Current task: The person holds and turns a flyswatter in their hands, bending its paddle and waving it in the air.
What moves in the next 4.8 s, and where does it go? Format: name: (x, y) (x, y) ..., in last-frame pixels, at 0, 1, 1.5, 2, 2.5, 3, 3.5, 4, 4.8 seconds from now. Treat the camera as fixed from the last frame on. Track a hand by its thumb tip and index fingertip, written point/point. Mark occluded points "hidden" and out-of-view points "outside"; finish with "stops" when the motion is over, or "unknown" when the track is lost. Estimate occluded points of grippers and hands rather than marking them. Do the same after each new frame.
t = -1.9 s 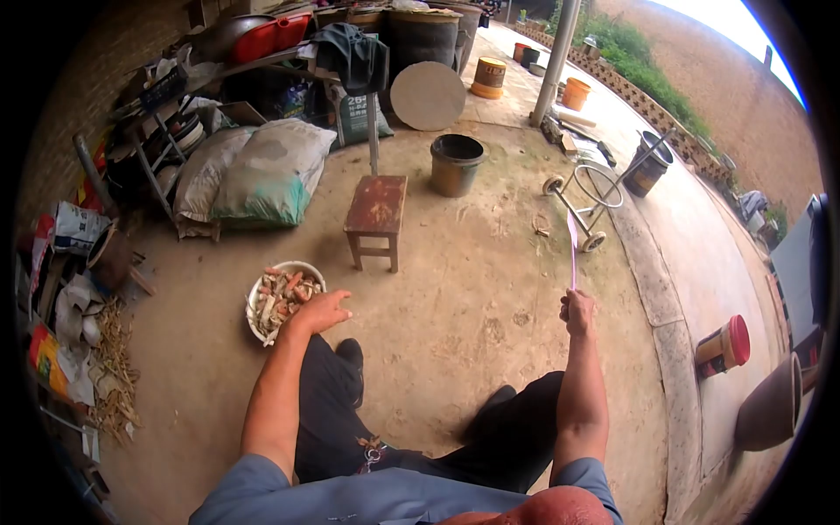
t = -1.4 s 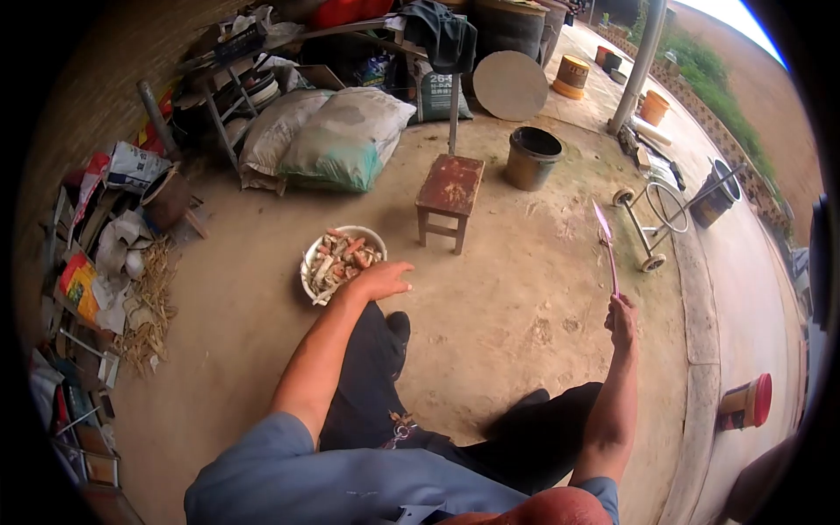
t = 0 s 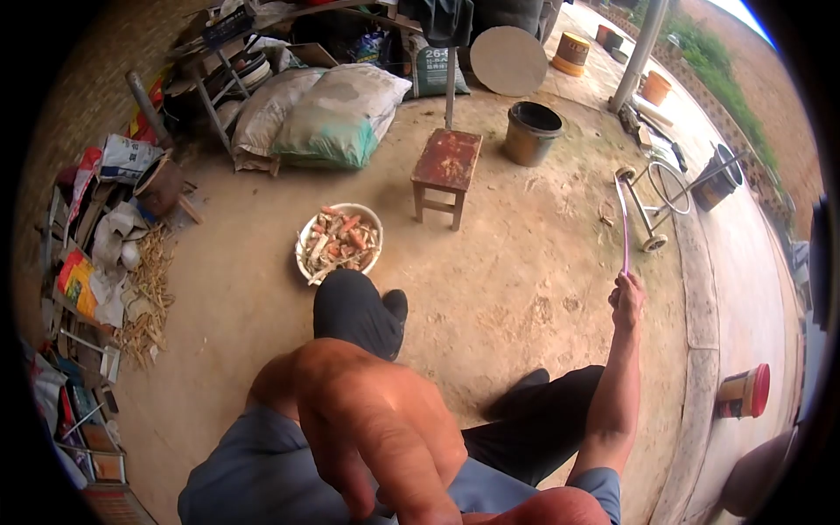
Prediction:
pink plastic flyswatter: (625, 228) (634, 230) (614, 227) (629, 235) (570, 226) (636, 243) (608, 241) (601, 240) (637, 260)
left hand: (350, 514)/(450, 524) (366, 510)/outside (417, 214)/(415, 208) (401, 243)/(401, 243) (396, 240)/(398, 240) (396, 239)/(398, 238) (395, 240)/(397, 238) (397, 238)/(396, 241) (397, 239)/(392, 244)
right hand: (623, 272)/(621, 273) (626, 273)/(625, 273) (617, 272)/(615, 272) (629, 279)/(629, 285) (595, 276)/(591, 269) (633, 277)/(631, 274) (614, 277)/(611, 271) (610, 277)/(607, 271) (635, 281)/(634, 284)

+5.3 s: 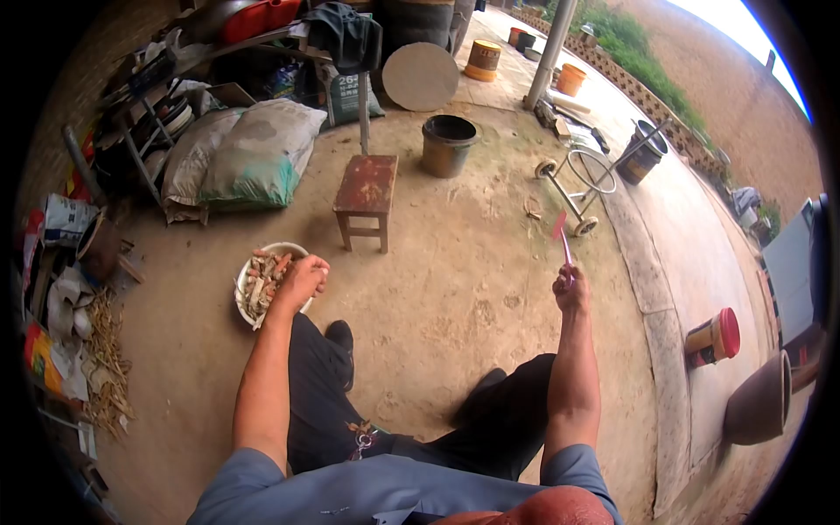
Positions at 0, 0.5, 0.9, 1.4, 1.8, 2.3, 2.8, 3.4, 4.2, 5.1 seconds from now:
pink plastic flyswatter: (566, 245) (575, 215) (567, 218) (571, 224) (573, 209) (569, 207) (565, 203) (564, 205) (560, 186) (534, 143)
right hand: (568, 264)/(566, 265) (565, 258)/(561, 257) (560, 260)/(557, 262) (561, 259)/(561, 264) (560, 258)/(560, 258) (556, 258)/(559, 257) (553, 261)/(558, 261) (554, 260)/(559, 263) (546, 250)/(549, 261) (519, 233)/(517, 241)

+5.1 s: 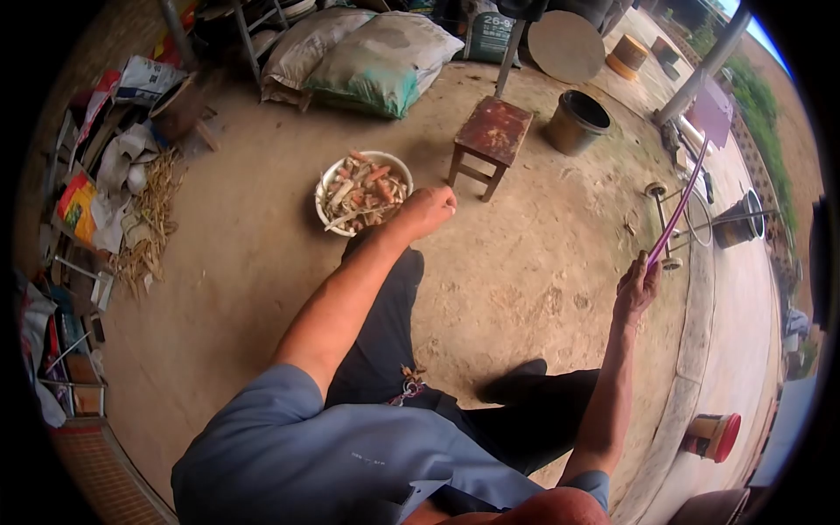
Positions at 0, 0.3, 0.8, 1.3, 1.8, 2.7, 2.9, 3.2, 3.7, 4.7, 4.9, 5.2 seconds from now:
pink plastic flyswatter: (693, 180) (685, 143) (630, 77) (584, 61) (543, 58) (566, 142) (592, 143) (644, 182) (657, 228) (430, 129) (432, 113) (426, 137)
left hand: (454, 209)/(451, 202) (455, 211)/(452, 206) (454, 213)/(453, 207) (452, 213)/(451, 206) (451, 211)/(450, 203) (455, 222)/(453, 217) (455, 224)/(454, 219) (455, 223)/(455, 223) (458, 227)/(459, 224) (414, 210)/(413, 200) (405, 207)/(403, 196) (408, 213)/(411, 195)
right hand: (645, 255)/(639, 261) (632, 231)/(631, 223) (591, 179)/(589, 174) (561, 154)/(560, 152) (528, 136)/(528, 138) (582, 216)/(566, 217) (606, 226)/(590, 229) (638, 254)/(626, 254) (640, 283)/(635, 282) (430, 173)/(432, 174) (429, 155)/(435, 150) (428, 165)/(431, 161)

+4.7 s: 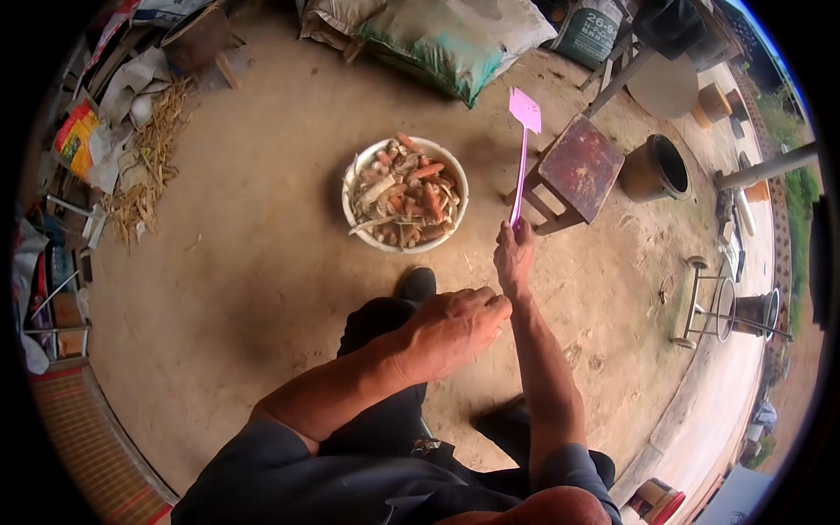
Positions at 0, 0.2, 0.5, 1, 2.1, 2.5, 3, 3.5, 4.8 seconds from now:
pink plastic flyswatter: (522, 161) (523, 129) (499, 146) (582, 163) (674, 336) (730, 365) (713, 413) (715, 430) (685, 445)
left hand: (495, 331)/(497, 315) (483, 321)/(485, 303) (484, 324)/(494, 299) (491, 333)/(494, 319) (527, 331)/(524, 319) (544, 339)/(542, 331) (528, 344)/(525, 332) (518, 333)/(516, 325) (521, 331)/(519, 319)
right hand: (506, 223)/(507, 220) (505, 184)/(512, 177) (492, 182)/(497, 177) (583, 245)/(576, 224) (658, 417)/(647, 397) (683, 435)/(685, 408) (690, 437)/(695, 421) (685, 431)/(689, 417) (685, 423)/(680, 409)

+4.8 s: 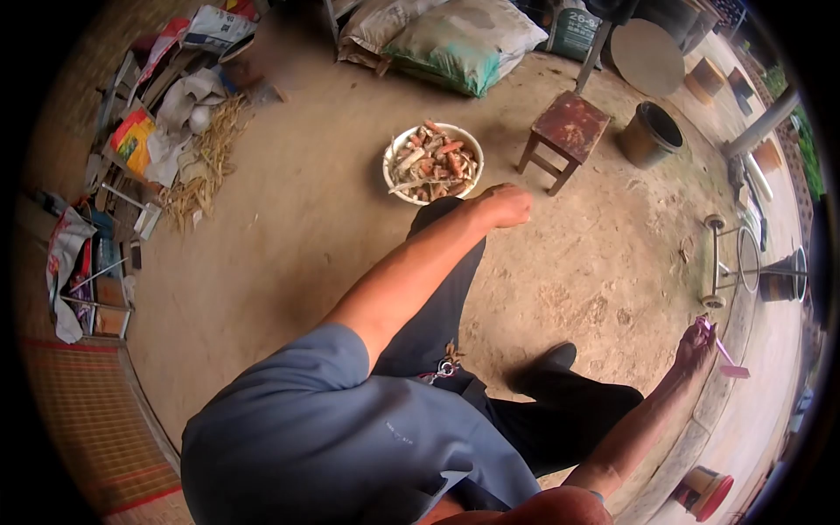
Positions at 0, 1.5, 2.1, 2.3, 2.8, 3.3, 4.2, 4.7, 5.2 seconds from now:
pink plastic flyswatter: (723, 352) (722, 342) (721, 339) (720, 339) (720, 336) (719, 333) (722, 320) (724, 303) (722, 300)

